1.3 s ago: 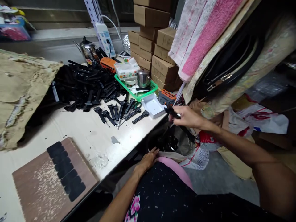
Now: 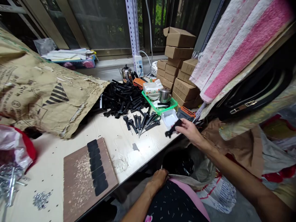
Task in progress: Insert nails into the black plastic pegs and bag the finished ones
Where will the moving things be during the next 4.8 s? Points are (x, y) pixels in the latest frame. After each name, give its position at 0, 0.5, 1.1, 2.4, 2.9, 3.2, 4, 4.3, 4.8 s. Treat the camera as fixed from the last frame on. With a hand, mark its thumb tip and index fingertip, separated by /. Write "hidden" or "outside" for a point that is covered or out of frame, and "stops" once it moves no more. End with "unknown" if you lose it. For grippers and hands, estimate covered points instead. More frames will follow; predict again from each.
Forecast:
handful of black pegs with nails: (149, 121) (149, 121) (141, 120) (176, 121) hidden hidden hidden hidden hidden
grey-beige woven sack: (187, 166) (189, 164) (189, 164) (189, 164) (189, 164) (191, 160) (187, 169) stops
loose silver nail: (162, 167) hidden hidden hidden (142, 131) (178, 147) (107, 154) hidden hidden
left hand: (168, 178)/(170, 179) (179, 180)/(182, 184) (137, 126)/(127, 122) (144, 134)/(142, 132) (143, 132)/(142, 131) (175, 151)/(175, 149) (125, 145)/(121, 145) (117, 151)/(114, 148) (128, 156)/(129, 151)
right hand: (176, 128)/(176, 126) (159, 127)/(150, 125) (144, 131)/(141, 131) (174, 112)/(171, 110) (198, 143)/(192, 139) (198, 187)/(193, 182) (124, 141)/(125, 142) (126, 144)/(127, 144) (128, 123)/(126, 124)

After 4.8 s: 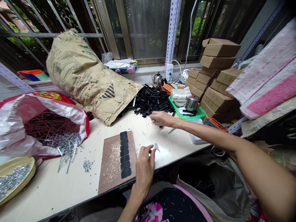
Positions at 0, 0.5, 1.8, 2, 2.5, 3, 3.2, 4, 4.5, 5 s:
small bunch of black pegs with nails: (157, 122) (181, 127) hidden hidden hidden hidden hidden hidden hidden hidden
grey-beige woven sack: (210, 188) (210, 188) (210, 175) (212, 175) (206, 181) (205, 184) (214, 185) (199, 173) stops
large bunch of black plastic pegs: hidden hidden hidden hidden hidden hidden hidden hidden (160, 117) (133, 128)
left hand: (154, 150)/(155, 147) (188, 172)/(191, 171) (187, 186)/(189, 191) (190, 182)/(190, 185) (177, 172)/(175, 175) (184, 172)/(181, 179) (184, 170)/(180, 178) (195, 190)/(194, 194) (152, 132)/(156, 135) (141, 126)/(142, 127)
right hand: (155, 121)/(153, 122) (194, 121)/(194, 119) unknown

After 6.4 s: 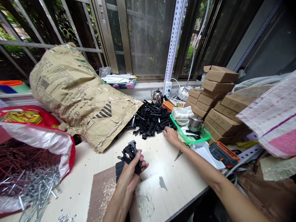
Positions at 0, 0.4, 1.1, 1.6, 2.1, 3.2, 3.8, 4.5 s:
large bunch of black plastic pegs: (132, 155) (134, 152) (109, 160) (94, 172) (72, 205) outside outside outside
left hand: (141, 153)/(140, 150) (146, 152)/(143, 148) (122, 157)/(120, 151) (111, 166)/(110, 165) (88, 200)/(94, 188) outside outside outside
right hand: (166, 130)/(165, 131) (148, 147)/(141, 144) (153, 136)/(147, 134) (135, 142)/(135, 141) (118, 149)/(121, 145) outside outside outside

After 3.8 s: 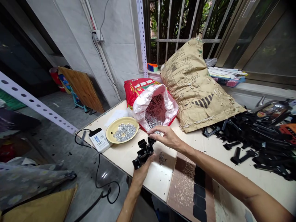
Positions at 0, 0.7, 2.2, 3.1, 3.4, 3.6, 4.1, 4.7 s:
large bunch of black plastic pegs: (144, 153) (143, 151) (137, 145) (140, 144) (139, 144) (146, 142) (148, 142) (144, 140)
silver nail: hidden hidden hidden (157, 135) (159, 130) (161, 125) (151, 135) hidden
left hand: (153, 154)/(152, 155) (150, 153)/(147, 150) (147, 149)/(143, 147) (150, 148)/(147, 146) (150, 149)/(147, 148) (155, 148)/(151, 151) (156, 148)/(154, 147) (154, 143)/(150, 141)
right hand: (153, 133)/(150, 130) (163, 121)/(164, 113) (160, 121)/(155, 122) (161, 140)/(160, 140) unknown

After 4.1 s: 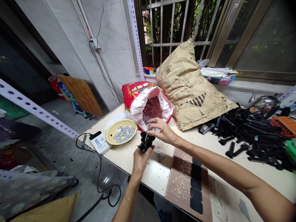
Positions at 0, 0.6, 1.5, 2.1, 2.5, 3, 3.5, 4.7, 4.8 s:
large bunch of black plastic pegs: (146, 142) (141, 140) (151, 136) (148, 134) (152, 130) (156, 124) (160, 125) (181, 121) (185, 121)
silver nail: hidden (156, 140) (150, 134) hidden hidden hidden hidden hidden hidden
left hand: (153, 147)/(151, 146) (151, 141)/(147, 140) (159, 143)/(156, 144) (158, 139)/(155, 138) (157, 132)/(155, 131) (157, 124)/(155, 124) (159, 128)/(158, 127) (187, 132)/(186, 128) (188, 131)/(189, 127)
right hand: (148, 134)/(148, 134) (158, 138)/(160, 136) (152, 135)/(151, 134) (157, 121)/(152, 114) (154, 129)/(149, 133) (155, 128)/(155, 126) (158, 128)/(159, 126) (189, 125)/(183, 120) (200, 124)/(196, 118)

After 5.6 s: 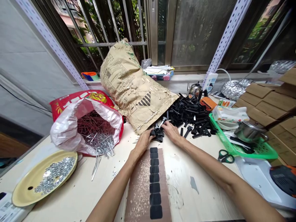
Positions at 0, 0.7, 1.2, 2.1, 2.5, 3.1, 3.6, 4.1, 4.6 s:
black plastic peg with nail: hidden hidden hidden (161, 169) (156, 175) (160, 173) (166, 180) (169, 179) (166, 177)
pinch of small silver washers: hidden hidden hidden (59, 174) (63, 172) (61, 171) (114, 181) (115, 187) hidden
left hand: (154, 135)/(156, 130) (159, 142)/(165, 137) (156, 171)/(164, 159) (71, 171)/(65, 166) (70, 171)/(70, 169) (75, 168)/(78, 170) (114, 179)/(116, 178) (114, 181)/(116, 179) (119, 163)/(121, 164)
right hand: (164, 129)/(160, 128) (156, 126)/(156, 131) unknown

